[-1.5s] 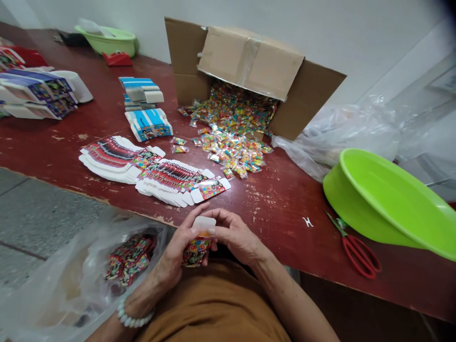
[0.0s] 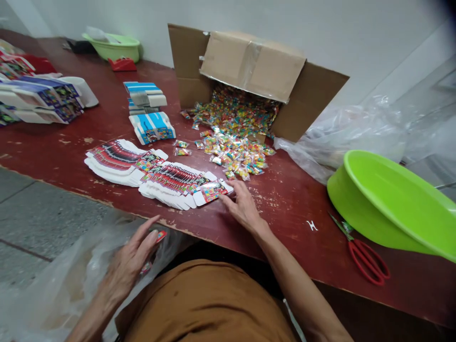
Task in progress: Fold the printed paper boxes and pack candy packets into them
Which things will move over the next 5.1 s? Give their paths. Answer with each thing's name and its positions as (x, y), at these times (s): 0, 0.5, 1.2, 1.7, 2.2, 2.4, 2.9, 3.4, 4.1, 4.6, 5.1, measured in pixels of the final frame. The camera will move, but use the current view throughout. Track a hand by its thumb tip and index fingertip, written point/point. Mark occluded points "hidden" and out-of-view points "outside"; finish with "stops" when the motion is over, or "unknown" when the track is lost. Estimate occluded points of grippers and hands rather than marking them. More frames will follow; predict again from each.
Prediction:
colorful printed paper box: (214, 192) (215, 194) (211, 244) (217, 219) (213, 238) (213, 240) (204, 243) (204, 241) (203, 245) (202, 245) (169, 275)
small clear candy packet: (229, 175) (229, 175) (229, 175) (229, 175) (229, 175) (229, 175) (229, 175) (229, 175) (229, 175) (229, 175) (236, 196)
left hand: (160, 228)/(162, 217) (185, 205)/(185, 187) (225, 247)/(226, 244) (223, 227)/(212, 211) (212, 224)/(210, 216) (212, 225)/(213, 221) (206, 213)/(218, 214) (206, 212)/(219, 228) (204, 213)/(218, 227) (206, 230)/(204, 216) (174, 275)/(178, 261)
right hand: (218, 196)/(220, 185) (229, 192)/(232, 191) (224, 216)/(219, 195) (221, 211)/(216, 213) (218, 215)/(219, 218) (218, 218)/(220, 211) (212, 223)/(208, 226) (206, 220)/(206, 218) (208, 225)/(204, 226) (219, 190)/(216, 179) (241, 196)/(232, 194)

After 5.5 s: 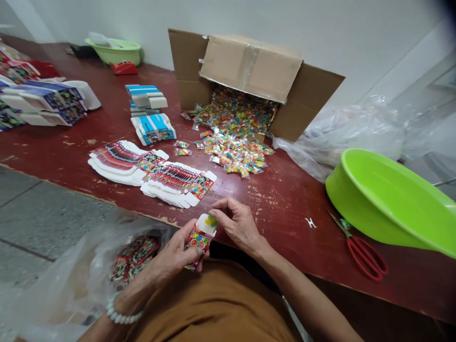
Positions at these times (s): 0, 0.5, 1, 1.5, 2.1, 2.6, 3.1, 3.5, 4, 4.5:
colorful printed paper box: (201, 186) (201, 186) (201, 186) (201, 186) (200, 187) (204, 205) (197, 232) (194, 222) (195, 233) (200, 238)
left hand: (212, 247)/(210, 235) (210, 229)/(208, 226) (199, 213)/(213, 216) (194, 213)/(211, 213) (141, 233)/(135, 224) (175, 207)/(180, 198) (210, 241)/(214, 241) (206, 224)/(207, 222) (195, 224)/(185, 213) (200, 223)/(193, 221)
right hand: (210, 211)/(211, 212) (211, 213)/(212, 204) (204, 228)/(197, 232) (200, 228)/(200, 231) (206, 185)/(213, 169) (214, 184)/(217, 184) (206, 206)/(202, 194) (199, 213)/(198, 218) (200, 211)/(199, 210) (201, 215)/(205, 210)

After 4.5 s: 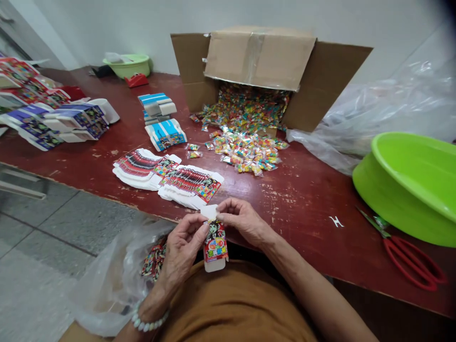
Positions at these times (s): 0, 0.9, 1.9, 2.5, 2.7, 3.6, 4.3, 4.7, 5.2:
colorful printed paper box: (214, 241) (214, 236) (212, 251) (194, 247) (206, 244) (199, 246) (199, 244) (199, 245) (202, 247)
small clear candy packet: hidden hidden (256, 169) (228, 205) (216, 225) hidden hidden hidden hidden
left hand: (214, 226)/(207, 223) (210, 215)/(224, 219) (213, 241)/(214, 233) (205, 245)/(207, 233) (219, 245)/(218, 233) (198, 212)/(218, 215) (198, 213)/(214, 214) (195, 210)/(211, 209) (205, 219)/(215, 215)
right hand: (215, 218)/(218, 212) (212, 214)/(218, 215) (252, 176)/(250, 167) (232, 203)/(228, 207) (218, 222)/(219, 224) (209, 225)/(201, 225) (207, 224)/(210, 224) (204, 228)/(204, 228) (204, 231)/(211, 229)

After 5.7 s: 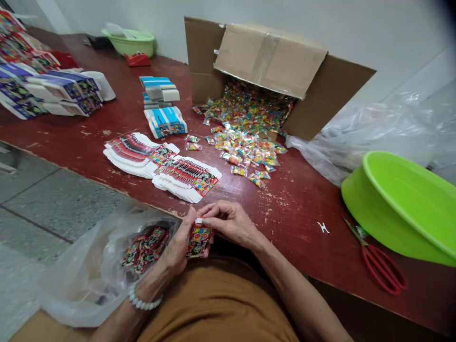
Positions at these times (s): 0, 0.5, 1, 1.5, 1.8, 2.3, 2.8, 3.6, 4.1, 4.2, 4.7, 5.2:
colorful printed paper box: (199, 240) (169, 236) hidden hidden hidden hidden hidden hidden hidden hidden hidden hidden
colorful printed paper box: (205, 182) (205, 182) (207, 180) (211, 228) (207, 222) (214, 216) (212, 233) (205, 227) (201, 240) (198, 249) (169, 258) (195, 235)
colorful printed paper box: hidden hidden hidden (206, 180) (206, 180) (206, 180) (206, 180) (206, 180) (206, 180) (203, 182) (215, 198) (226, 208)
left hand: (199, 206)/(217, 207) (168, 219)/(173, 212) (174, 205)/(166, 189) (221, 228)/(233, 229) (225, 221)/(223, 226) (220, 217)/(199, 191) (215, 217)/(210, 210) (201, 203)/(218, 219) (205, 226)/(207, 218) (197, 237)/(201, 231) (181, 261)/(186, 251) (208, 230)/(206, 216)
right hand: (201, 221)/(206, 225) (209, 187)/(212, 180) (216, 172)/(223, 173) (218, 195)/(216, 195) (218, 207)/(210, 198) (216, 201)/(221, 187) (211, 213)/(214, 202) (206, 203)/(208, 206) (210, 181)/(214, 171) (209, 179)/(216, 169) (231, 176)/(230, 174) (257, 183)/(252, 178)

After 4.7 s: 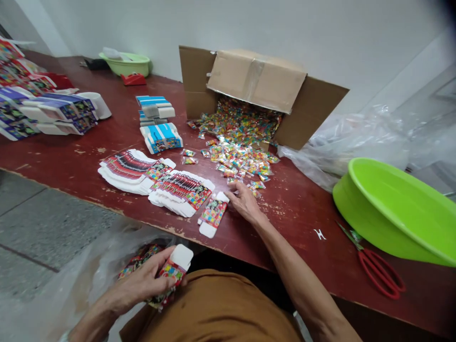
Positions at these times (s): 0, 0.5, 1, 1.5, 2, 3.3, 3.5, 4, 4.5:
colorful printed paper box: (168, 279) (194, 252) (209, 249) (203, 251) (206, 254) hidden hidden hidden hidden
colorful printed paper box: (214, 213) (225, 224) (225, 224) (225, 224) (225, 224) (221, 224) (208, 236) (195, 254) (197, 262)
small clear candy packet: (254, 193) (251, 189) (216, 232) hidden hidden hidden hidden hidden hidden
left hand: (181, 282)/(186, 270) (208, 246)/(205, 231) (220, 251)/(217, 230) (202, 222)/(210, 213) (203, 221)/(215, 215) (146, 243)/(145, 237) (187, 243)/(209, 263) (218, 266)/(221, 263) (222, 281)/(222, 270)
right hand: (229, 188)/(227, 186) (254, 193)/(248, 189) (215, 224)/(211, 213) (219, 217)/(215, 206) (207, 230)/(204, 231) (214, 248)/(208, 232) (216, 249)/(203, 244) (216, 259)/(212, 244) (215, 252)/(212, 251)

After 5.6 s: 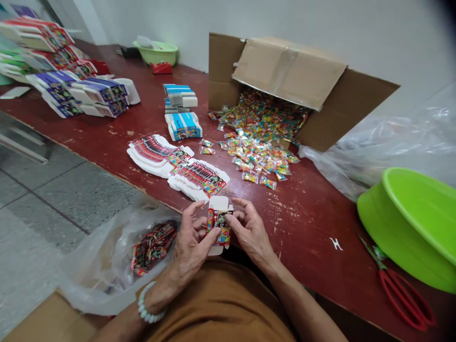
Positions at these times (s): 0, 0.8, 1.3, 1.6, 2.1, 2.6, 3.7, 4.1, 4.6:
colorful printed paper box: (219, 226) (217, 240) (216, 236) (217, 233) (222, 248) (185, 261) (212, 241) (210, 242) (209, 240)
small clear candy packet: (269, 182) (269, 182) (269, 182) (269, 182) (269, 182) (260, 192) hidden hidden hidden
left hand: (224, 228)/(207, 204) (222, 222)/(212, 216) (218, 208)/(232, 222) (219, 210)/(230, 228) (227, 229)/(232, 228) (186, 265)/(186, 257) (219, 219)/(225, 226) (207, 209)/(227, 217) (211, 210)/(223, 225)
right hand: (227, 215)/(229, 203) (223, 217)/(224, 219) (221, 216)/(223, 218) (222, 210)/(224, 213) (252, 189)/(249, 189) (261, 192)/(263, 194) (217, 222)/(214, 220) (216, 223)/(212, 224) (210, 222)/(218, 225)

